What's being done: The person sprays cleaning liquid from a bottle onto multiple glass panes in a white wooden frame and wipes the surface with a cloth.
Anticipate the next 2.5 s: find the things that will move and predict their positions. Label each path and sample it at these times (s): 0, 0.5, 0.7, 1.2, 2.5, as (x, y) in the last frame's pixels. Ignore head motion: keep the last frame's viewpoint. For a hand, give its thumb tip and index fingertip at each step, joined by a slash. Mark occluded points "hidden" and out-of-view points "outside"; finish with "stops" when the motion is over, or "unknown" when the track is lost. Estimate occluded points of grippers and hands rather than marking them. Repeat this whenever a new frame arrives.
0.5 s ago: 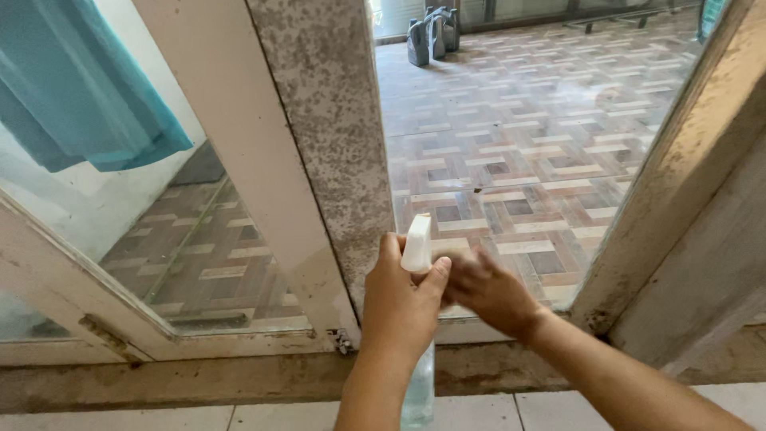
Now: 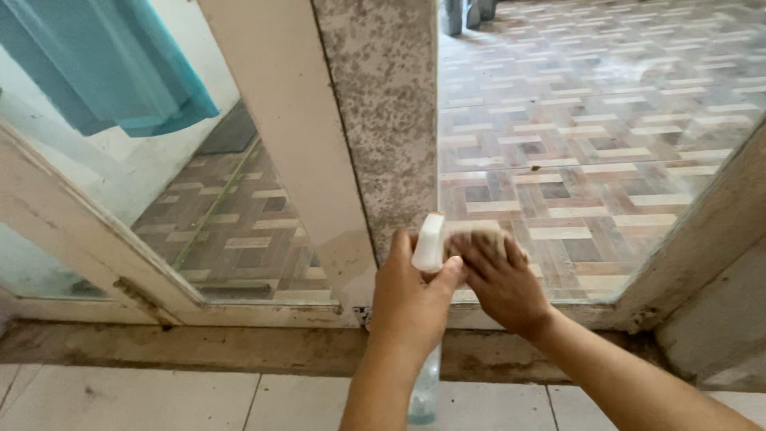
clear spray bottle with white nozzle: (426, 314) (479, 298) (503, 288) (547, 302) (718, 274)
crumpled brownish-yellow cloth: (482, 248) (549, 206) (593, 164) (589, 279) (761, 180)
left hand: (458, 258)/(432, 246) (519, 242)/(488, 232) (545, 239)/(516, 232) (586, 253)/(558, 241) outside/(719, 179)
right hand: (482, 273)/(461, 245) (557, 219)/(538, 189) (573, 198)/(564, 175) (579, 294)/(570, 273) outside/(733, 134)

